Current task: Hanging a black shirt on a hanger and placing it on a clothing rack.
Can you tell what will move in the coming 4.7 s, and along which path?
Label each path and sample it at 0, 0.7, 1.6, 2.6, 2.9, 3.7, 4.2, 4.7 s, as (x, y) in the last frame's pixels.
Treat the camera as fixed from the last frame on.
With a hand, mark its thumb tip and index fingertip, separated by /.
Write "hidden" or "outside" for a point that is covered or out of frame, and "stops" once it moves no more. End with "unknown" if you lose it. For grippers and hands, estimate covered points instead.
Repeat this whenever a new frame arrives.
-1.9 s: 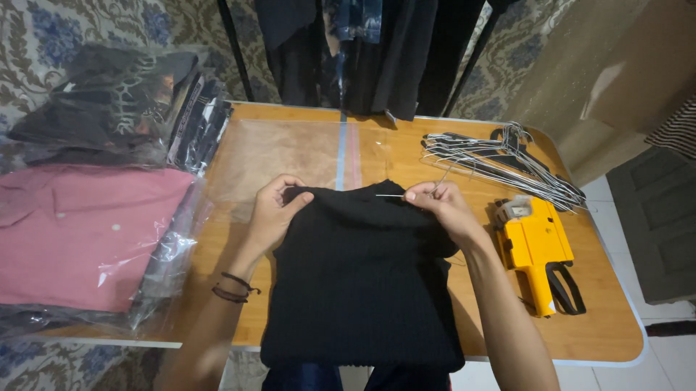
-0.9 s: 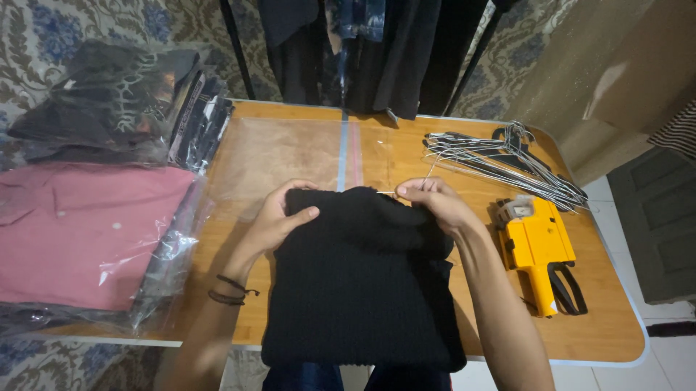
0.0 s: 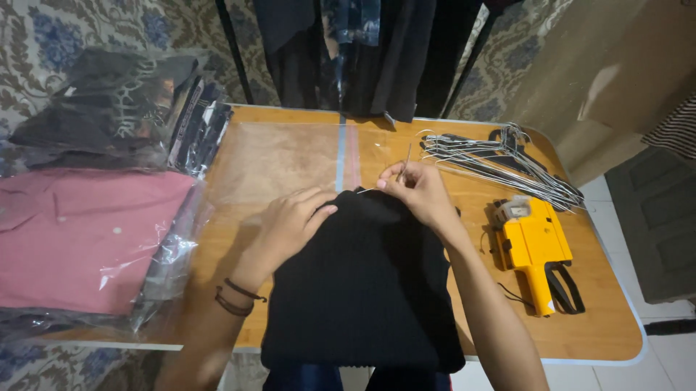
black ribbed sleeveless shirt: (361, 280) (371, 271) (366, 274) (383, 252) (392, 237) (384, 261) (378, 248) (377, 241)
white wire hanger: (394, 188) (379, 183) (398, 188) (416, 115) (438, 76) (407, 133) (395, 129) (370, 142)
left hand: (335, 211)/(334, 199) (320, 215)/(319, 204) (321, 214)/(315, 198) (315, 161)/(309, 148) (321, 127)/(313, 120) (313, 176)/(307, 162) (304, 178)/(307, 160) (302, 177)/(299, 171)
right hand: (381, 183)/(383, 182) (450, 196)/(450, 188) (440, 207)/(444, 202) (499, 160)/(509, 161) (524, 132)/(537, 135) (493, 180)/(498, 170) (475, 174)/(478, 165) (451, 179)/(455, 175)

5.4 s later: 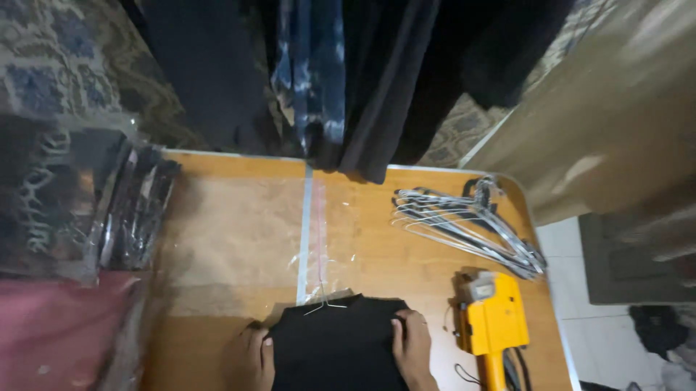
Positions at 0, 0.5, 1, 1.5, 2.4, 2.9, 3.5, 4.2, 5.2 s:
black ribbed sleeveless shirt: (335, 353) (343, 334) (356, 296) (525, 306) outside outside outside outside outside
white wire hanger: (325, 303) (341, 278) (360, 240) (522, 232) outside outside outside outside outside
black and white striped shirt: (658, 223) (658, 223) (658, 223) (658, 223) (658, 223) (694, 243) (684, 247) (664, 255) (657, 256)
left hand: (269, 339)/(266, 328) (278, 310)/(276, 302) (293, 272)/(291, 267) (359, 241)/(358, 234) (558, 101)/(556, 92) (533, 71)/(532, 59) (639, 86)/(645, 76) outside outside
right hand: (397, 320)/(400, 316) (411, 304)/(414, 299) (433, 270)/(437, 264) (537, 258)/(545, 256) outside outside outside outside outside

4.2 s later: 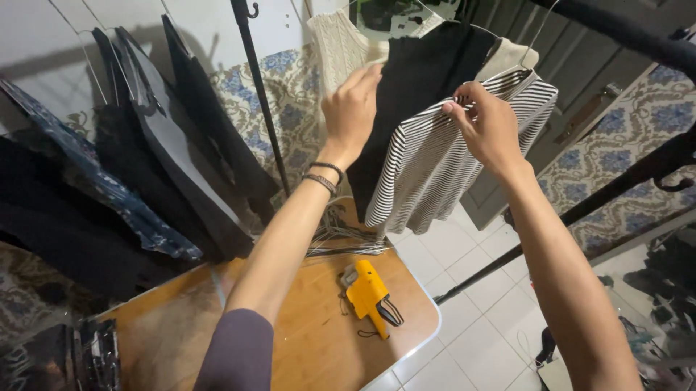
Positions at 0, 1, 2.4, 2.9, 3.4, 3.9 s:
black ribbed sleeveless shirt: (413, 92) (480, 70) (431, 112) (436, 117) stops
white wire hanger: (446, 21) (522, 17) (488, 43) stops
black and white striped shirt: (457, 152) (459, 154) (465, 162) (461, 164) (465, 173) (472, 176)
plain cream T-shirt: (506, 60) (506, 60) (506, 60) (381, 100) (381, 117) (388, 79)
left hand: (376, 75)/(380, 64) (424, 70)/(433, 58) (368, 148)/(367, 140) (377, 100)/(389, 94) (375, 86)/(381, 79) (363, 64)/(369, 54)
right hand: (445, 105)/(458, 95) (454, 108)/(467, 99) (461, 128)/(468, 122) (459, 133)/(463, 127) (457, 137)/(463, 130) (465, 134)/(471, 136)

